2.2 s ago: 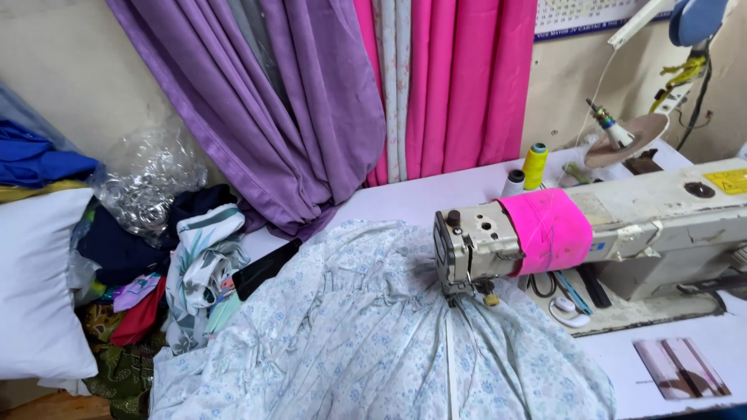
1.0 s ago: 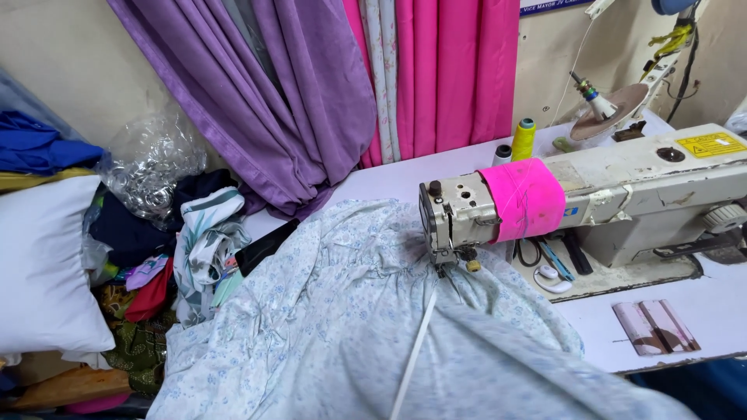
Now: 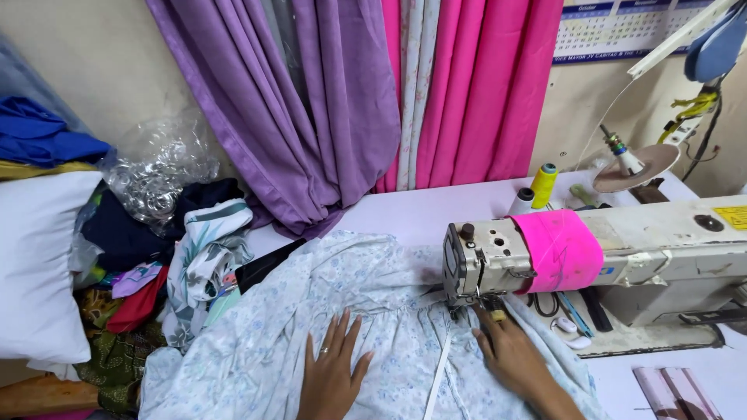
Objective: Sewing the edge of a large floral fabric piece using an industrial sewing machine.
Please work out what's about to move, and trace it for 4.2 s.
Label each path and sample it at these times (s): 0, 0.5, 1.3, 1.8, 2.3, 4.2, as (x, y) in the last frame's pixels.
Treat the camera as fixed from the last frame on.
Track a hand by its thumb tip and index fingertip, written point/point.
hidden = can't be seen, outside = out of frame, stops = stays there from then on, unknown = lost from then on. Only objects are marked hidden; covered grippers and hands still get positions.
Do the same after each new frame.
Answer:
light blue floral fabric: (373, 338) (378, 338) (369, 341) (356, 344) (354, 346) (430, 335)
white elastic strip: (440, 371) (440, 371) (440, 371) (440, 371) (440, 371) (545, 415)
left hand: (374, 353)/(361, 316) (373, 376)/(353, 342) (408, 346)/(433, 326) (383, 373)/(413, 350) (425, 387)/(423, 337) unknown
right hand: (476, 330)/(476, 308) (486, 330)/(491, 330) (492, 392)/(498, 384) (537, 366)/(545, 368) (543, 336)/(544, 331) (492, 394)/(483, 381)

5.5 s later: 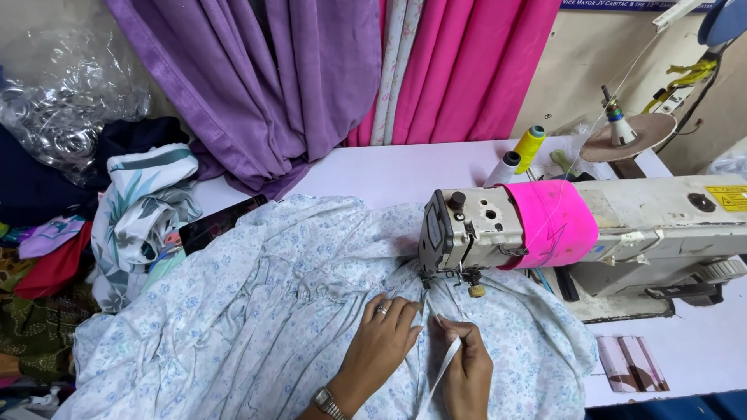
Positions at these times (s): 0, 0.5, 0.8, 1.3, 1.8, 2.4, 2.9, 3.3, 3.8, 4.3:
light blue floral fabric: (333, 321) (339, 310) (338, 306) (346, 309) (346, 309) (346, 309) (350, 310) (355, 306) (355, 308) (347, 317)
left hand: (423, 327)/(420, 308) (415, 327)/(429, 309) (410, 327)/(419, 317) (433, 313)/(427, 295) (425, 318)/(429, 302) (428, 314)/(429, 312) (433, 315)/(433, 311) (435, 312)/(434, 306) (430, 310)/(432, 302) (432, 339)/(429, 305)
right hand: (453, 331)/(442, 325) (445, 347)/(440, 323) (448, 350)/(443, 326) (445, 345)/(441, 329) (448, 352)/(444, 333) (446, 343)/(441, 337) (445, 345)/(445, 325) (444, 341)/(444, 330) (443, 336)/(441, 326) (450, 339)/(439, 328)

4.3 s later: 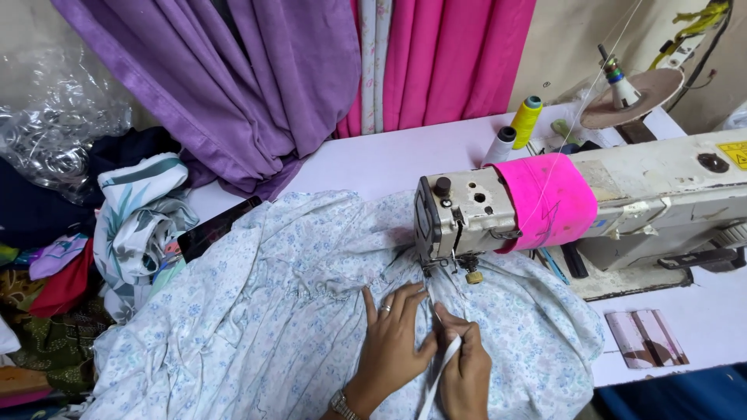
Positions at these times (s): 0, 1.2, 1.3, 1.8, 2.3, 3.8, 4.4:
light blue floral fabric: (344, 313) (326, 321) (326, 321) (339, 310) (346, 304) (342, 302) (337, 311)
white elastic strip: (449, 352) (439, 365) (438, 367) (444, 361) (440, 360) (435, 345) (431, 354)
left hand: (431, 329)/(426, 294) (414, 341)/(414, 326) (418, 332)/(416, 329) (422, 318)/(428, 286) (428, 316)/(433, 299) (422, 300)/(428, 283) (415, 318)/(421, 293)
right hand: (449, 328)/(439, 317) (437, 344)/(432, 325) (437, 345)/(432, 329) (444, 344)/(437, 331) (441, 346)/(437, 331) (434, 326)/(432, 325) (433, 342)/(430, 328)

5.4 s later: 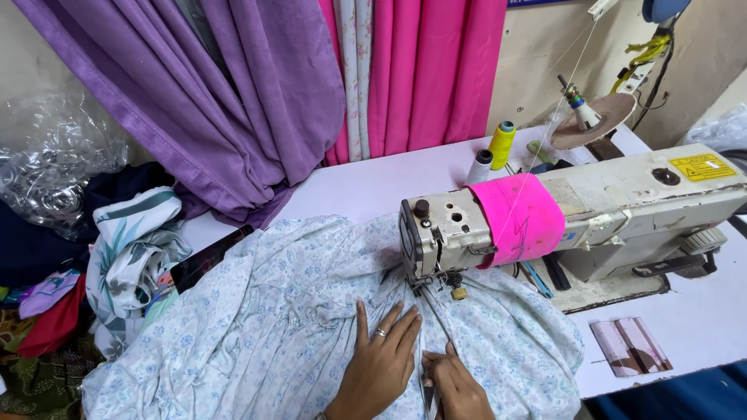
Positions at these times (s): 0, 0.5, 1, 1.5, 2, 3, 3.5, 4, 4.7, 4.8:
white elastic strip: (425, 376) (432, 372) (432, 372) (431, 373) (432, 385) (432, 383) (433, 382) (435, 396) stops
left hand: (416, 350)/(421, 321) (429, 353)/(426, 320) (426, 351)/(425, 320) (423, 339)/(420, 306) (424, 356)/(416, 320) (416, 372)/(424, 341) (419, 368)/(426, 336) (421, 365)/(427, 346) (421, 357)/(424, 339) (421, 353)/(423, 334)
right hand: (430, 377)/(431, 395) (439, 371)/(436, 381) (438, 367)/(433, 368) (432, 356)/(430, 357) (434, 364)/(422, 355) (431, 394)/(427, 378) (432, 395)/(428, 381) (434, 394)/(426, 383) (427, 385)/(423, 363) (428, 381)/(422, 357)

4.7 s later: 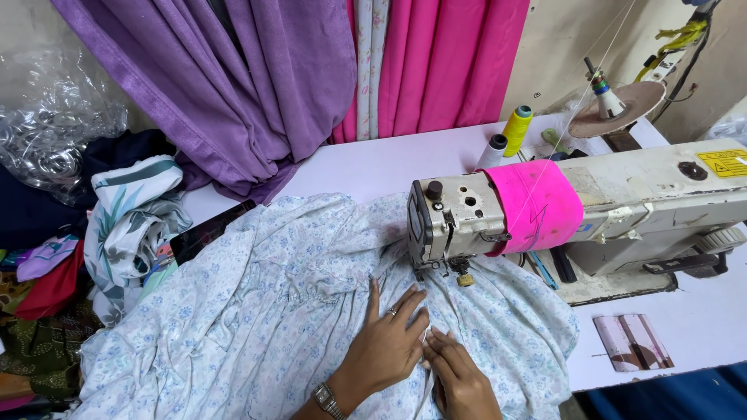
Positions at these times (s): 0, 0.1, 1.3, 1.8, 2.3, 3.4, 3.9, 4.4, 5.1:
light blue floral fabric: (329, 313) (329, 313) (325, 308) (358, 316) (329, 354) (313, 336) (326, 336) (337, 330) (351, 336)
white elastic strip: (428, 376) (429, 374) (415, 361) (433, 371) (464, 415) (428, 361) (435, 368) (437, 368) (443, 361)
left hand: (421, 338)/(424, 320) (421, 334)/(424, 316) (410, 348)/(413, 324) unknown
right hand: (425, 365)/(422, 344) (426, 362)/(422, 339) (420, 349)/(413, 329) (429, 353)/(428, 338) (452, 407)/(440, 385) (439, 417)/(434, 414) outside outside outside

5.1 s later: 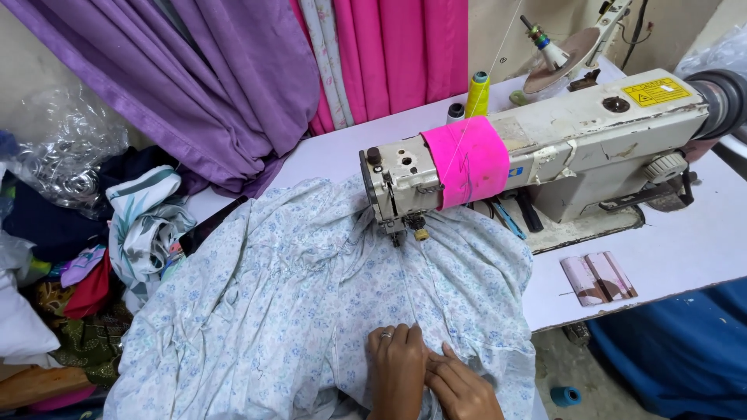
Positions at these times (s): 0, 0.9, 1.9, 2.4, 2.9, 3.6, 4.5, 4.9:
light blue floral fabric: (327, 301) (324, 307) (305, 316) (299, 326) (296, 320) (303, 303) (316, 296) (317, 295)
white elastic strip: (412, 315) (410, 325) (415, 351) (407, 358) (400, 346) (401, 318) (409, 323) (409, 322)
left hand: (418, 343)/(419, 340) (420, 360)/(419, 344) unknown
right hand: (414, 400)/(417, 378) (427, 377)/(417, 380) (414, 352)/(401, 332) (399, 344)/(387, 330) (417, 352)/(400, 339) (423, 354)/(406, 346) (430, 354)/(415, 348) (427, 357)/(414, 353)

